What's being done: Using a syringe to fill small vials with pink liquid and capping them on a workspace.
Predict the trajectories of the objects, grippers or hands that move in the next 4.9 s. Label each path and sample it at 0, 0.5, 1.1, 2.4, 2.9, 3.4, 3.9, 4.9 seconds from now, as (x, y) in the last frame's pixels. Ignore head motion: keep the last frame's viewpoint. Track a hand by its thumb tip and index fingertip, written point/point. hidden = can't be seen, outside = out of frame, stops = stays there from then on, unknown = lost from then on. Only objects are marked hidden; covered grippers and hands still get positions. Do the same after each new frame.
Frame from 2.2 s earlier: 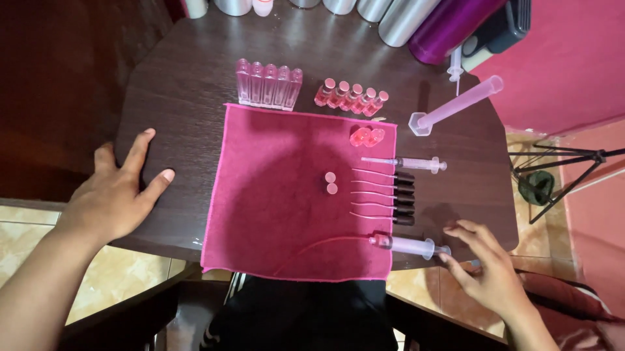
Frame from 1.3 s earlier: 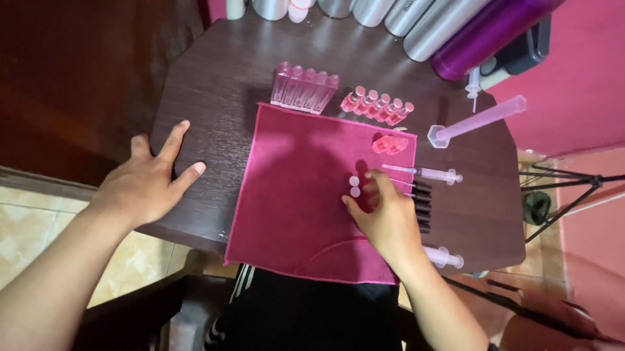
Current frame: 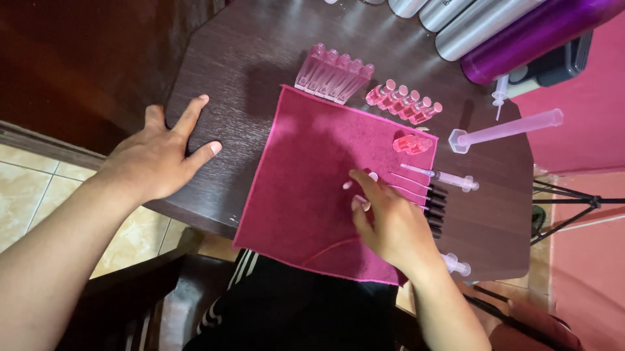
glass vial of pink liquid: (403, 143) (403, 143) (403, 143) (404, 144) (404, 144) (384, 140) (332, 188) (332, 188)
tiny white vial stopper: (348, 184) (348, 184) (371, 171) (419, 145) (416, 145) (398, 142) (344, 186) (344, 186)
left hand: (218, 141)/(203, 95) (219, 141)/(202, 95) (219, 141)/(203, 95) (217, 141)/(201, 95) (215, 141)/(201, 95) (214, 142)/(201, 97) (216, 143)/(202, 96) (240, 148)/(239, 103)
right hand: (357, 205)/(353, 172) (351, 209)/(354, 187) (372, 178)/(365, 167) (426, 143)/(415, 143) (413, 143)/(413, 141) (387, 152)/(389, 143) (351, 204)/(353, 183) (354, 208)/(359, 184)

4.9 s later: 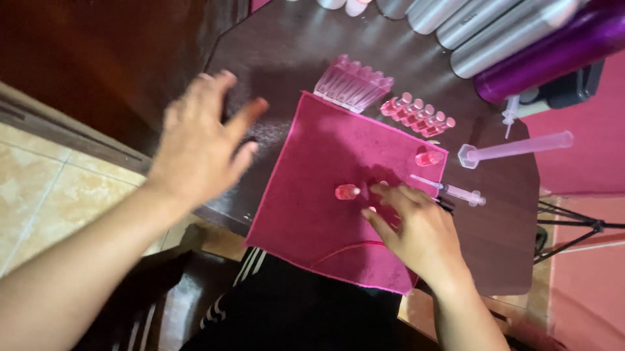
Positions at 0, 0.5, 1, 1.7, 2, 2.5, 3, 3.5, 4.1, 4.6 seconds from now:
glass vial of pink liquid: (346, 192) (326, 201) (324, 210) (321, 227) (336, 235) hidden hidden hidden hidden (352, 240)
tiny white vial stopper: (357, 191) (333, 201) (329, 209) (322, 223) (338, 234) hidden hidden hidden hidden hidden
left hand: (261, 149)/(265, 105) (321, 212)/(322, 191) (318, 214)/(316, 195) (322, 244)/(309, 227) (341, 247)/(336, 219) (299, 279)/(301, 259) (290, 267)/(287, 259) (281, 262)/(287, 248) (294, 249)/(297, 250) (298, 200)/(312, 191)
right hand: (366, 213)/(372, 190) (328, 205)/(329, 198) (326, 200)/(326, 203) (312, 244)/(320, 209) (327, 244)/(323, 219) (302, 254)/(311, 261) (289, 255)/(297, 258) (284, 257)/(292, 254) (300, 252)/(305, 255) (336, 244)/(346, 233)

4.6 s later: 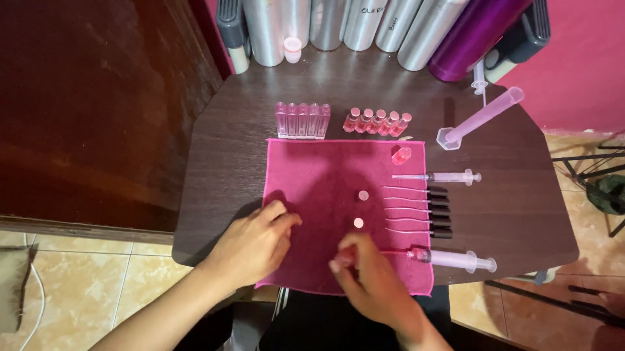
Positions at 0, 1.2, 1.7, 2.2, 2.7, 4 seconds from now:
small silver vial cap: (358, 223) hidden hidden (316, 218) (339, 225) (331, 231)
glass vial of pink liquid: (346, 257) (390, 254) (387, 259) (384, 262) (386, 256) (367, 240)
left hand: (285, 235)/(297, 223) (357, 237)/(366, 230) (334, 226)/(333, 220) (307, 221)/(309, 212) (342, 230)/(345, 224) (335, 237)/(338, 226)
right hand: (333, 264)/(341, 252) (383, 260)/(389, 242) (379, 265)/(386, 248) (378, 269)/(384, 251) (380, 263)/(387, 243) (367, 252)/(368, 231)

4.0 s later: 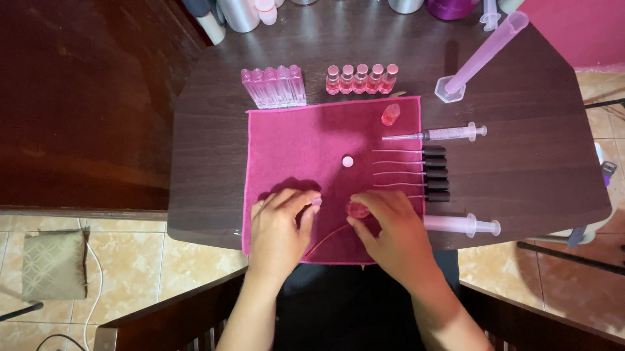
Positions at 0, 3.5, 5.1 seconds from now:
glass vial of pink liquid: (357, 209) (343, 203) (343, 203)
small syringe with needle: (452, 133) (545, 172) hidden
clear needle cover: (397, 137) (500, 147) (280, 174)
right hand: (354, 221)/(353, 200) (540, 189)/(541, 169) unknown

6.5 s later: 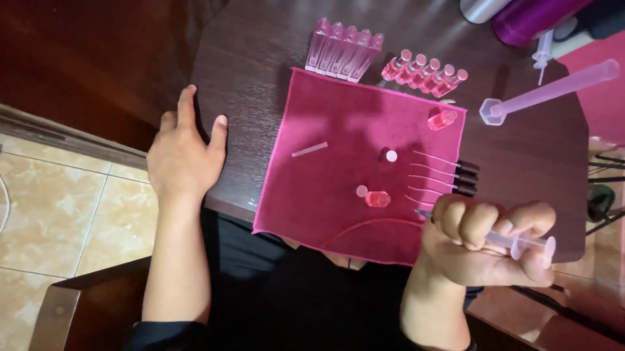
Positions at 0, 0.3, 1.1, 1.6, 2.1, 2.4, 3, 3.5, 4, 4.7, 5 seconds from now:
small syringe with needle: (493, 237) (475, 233) (442, 209) (440, 207) (437, 201) stops
right hand: (539, 247)/(507, 236) (517, 244)/(488, 232) (466, 212)/(438, 205) (466, 209)/(434, 206) (467, 199)/(429, 202) (470, 202)/(428, 204) (474, 199)/(428, 204) (478, 199)/(429, 203) (481, 200)/(428, 202) (487, 202)/(430, 202) (487, 202)/(430, 201)

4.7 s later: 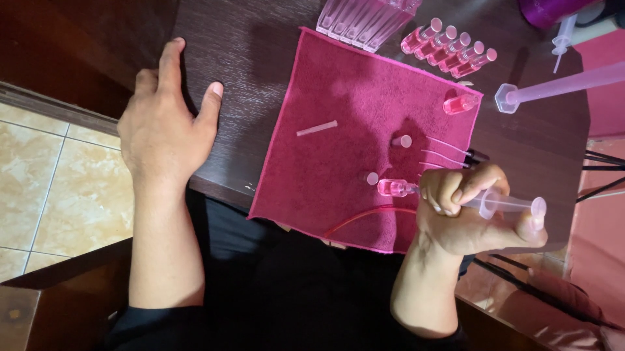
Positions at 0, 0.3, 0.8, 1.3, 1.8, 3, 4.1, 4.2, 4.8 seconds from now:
small silver vial cap: (372, 178) (372, 178) (372, 178) (372, 178) hidden (390, 190) (389, 149) (388, 145) (399, 159)
glass vial of pink liquid: (394, 187) (394, 187) (394, 187) (394, 187) (412, 202) (442, 222) (442, 222) (442, 222) hidden
small syringe with needle: (476, 201) (475, 200) (476, 200) (472, 190) (474, 192) (507, 214) (494, 212) (498, 213) (499, 207)
left hand: (215, 85)/(176, 41) (215, 84)/(175, 42) (215, 84)/(175, 41) (221, 103)/(187, 63) (403, 220)/(411, 189) (395, 192)/(408, 174) (385, 164)/(389, 145) (385, 160)/(387, 141) (458, 205)/(464, 176)
right hand: (535, 209)/(463, 201) (536, 209)/(462, 200) (538, 210)/(461, 200) (527, 203)/(460, 192) (487, 190)/(469, 174) (504, 207)/(524, 190) (497, 206)/(497, 187) (500, 206)/(500, 189) (514, 209)/(487, 187)

